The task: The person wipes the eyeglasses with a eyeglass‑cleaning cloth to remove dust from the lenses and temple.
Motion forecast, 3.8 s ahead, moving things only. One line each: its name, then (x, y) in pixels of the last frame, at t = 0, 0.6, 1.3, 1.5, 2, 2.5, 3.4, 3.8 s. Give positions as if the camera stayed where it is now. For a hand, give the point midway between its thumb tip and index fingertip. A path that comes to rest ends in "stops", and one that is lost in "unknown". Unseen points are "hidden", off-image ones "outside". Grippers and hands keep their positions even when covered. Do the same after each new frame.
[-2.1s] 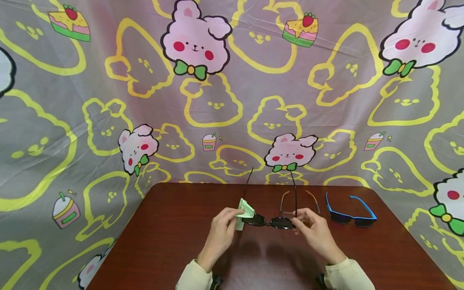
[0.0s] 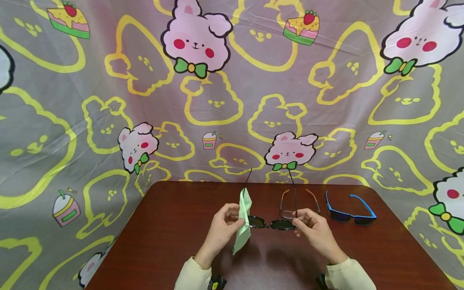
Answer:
black sunglasses: (268, 225) (267, 225) (267, 229) (267, 230) (266, 233) (267, 236) (267, 241) (267, 243)
right hand: (293, 218) (293, 219) (291, 221) (290, 222) (288, 224) (289, 227) (288, 229) (287, 231)

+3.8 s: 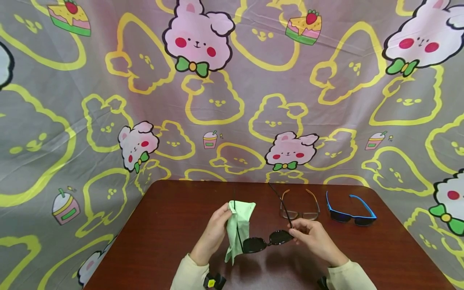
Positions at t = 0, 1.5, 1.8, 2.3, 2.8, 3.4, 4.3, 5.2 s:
black sunglasses: (268, 243) (268, 248) (268, 249) (270, 250) (271, 229) (272, 218) (269, 219) (269, 215)
light green cleaning cloth: (239, 226) (237, 225) (235, 224) (226, 215) (226, 217) (235, 226) (247, 218) (250, 213)
left hand: (237, 209) (233, 203) (232, 200) (223, 199) (224, 204) (236, 209) (248, 216) (248, 217)
right hand: (288, 231) (288, 233) (288, 234) (289, 234) (293, 226) (294, 220) stops

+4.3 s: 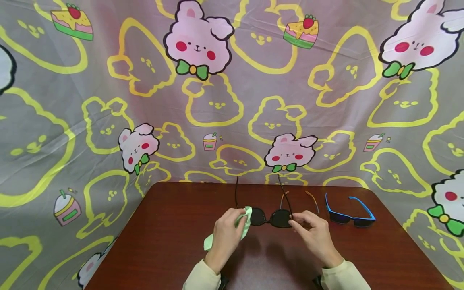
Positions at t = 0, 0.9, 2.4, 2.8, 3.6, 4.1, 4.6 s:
light green cleaning cloth: (246, 219) (250, 214) (257, 214) (254, 213) (259, 214) (259, 218) (259, 222)
left hand: (247, 216) (247, 218) (257, 220) (253, 218) (258, 219) (259, 223) (259, 227)

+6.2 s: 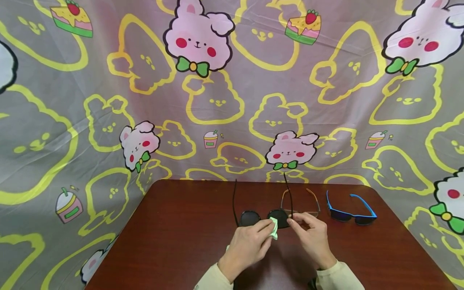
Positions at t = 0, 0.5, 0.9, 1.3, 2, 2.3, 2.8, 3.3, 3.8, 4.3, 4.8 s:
black sunglasses: (265, 219) (265, 222) (262, 223) (263, 220) (264, 221) (265, 220) (272, 232) (272, 233) (273, 231) (272, 222) (271, 223)
left hand: (274, 232) (277, 233) (277, 234) (272, 233) (274, 233) (272, 230) (267, 229) (265, 229) (266, 232) (271, 235) (276, 237)
right hand: (290, 220) (291, 219) (289, 221) (286, 222) (284, 225) stops

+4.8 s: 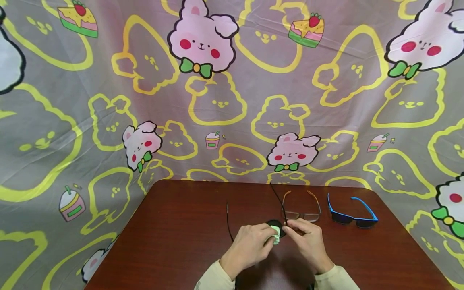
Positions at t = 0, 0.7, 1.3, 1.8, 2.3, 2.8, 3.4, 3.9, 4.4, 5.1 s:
black sunglasses: (273, 224) (272, 224) (275, 236) (278, 240) (280, 239) (280, 243) (280, 246) (279, 247) (279, 248) (283, 249)
light green cleaning cloth: (276, 234) (279, 239) (267, 230) (266, 218) (267, 215) (272, 220) (271, 224) (269, 223) (265, 222) (258, 221)
left hand: (277, 239) (280, 241) (269, 230) (267, 221) (269, 221) (273, 224) (271, 224) (268, 223) (263, 221) (257, 218)
right hand: (284, 227) (284, 224) (285, 220) (282, 221) (277, 222) (276, 226) (275, 227) (274, 227) (276, 228) (282, 230)

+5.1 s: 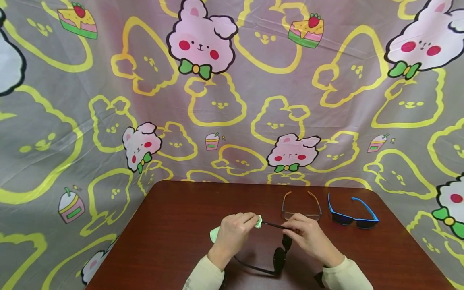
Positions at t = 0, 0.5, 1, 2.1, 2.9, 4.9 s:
black sunglasses: (283, 251) (289, 253) (294, 256) (299, 262) (302, 257) (344, 274)
light green cleaning cloth: (258, 222) (257, 223) (256, 224) (254, 228) (241, 222) (220, 245)
left hand: (257, 219) (255, 221) (255, 222) (253, 226) (242, 224) (222, 220)
right hand: (282, 231) (288, 231) (293, 232) (297, 236) (306, 232) (362, 264)

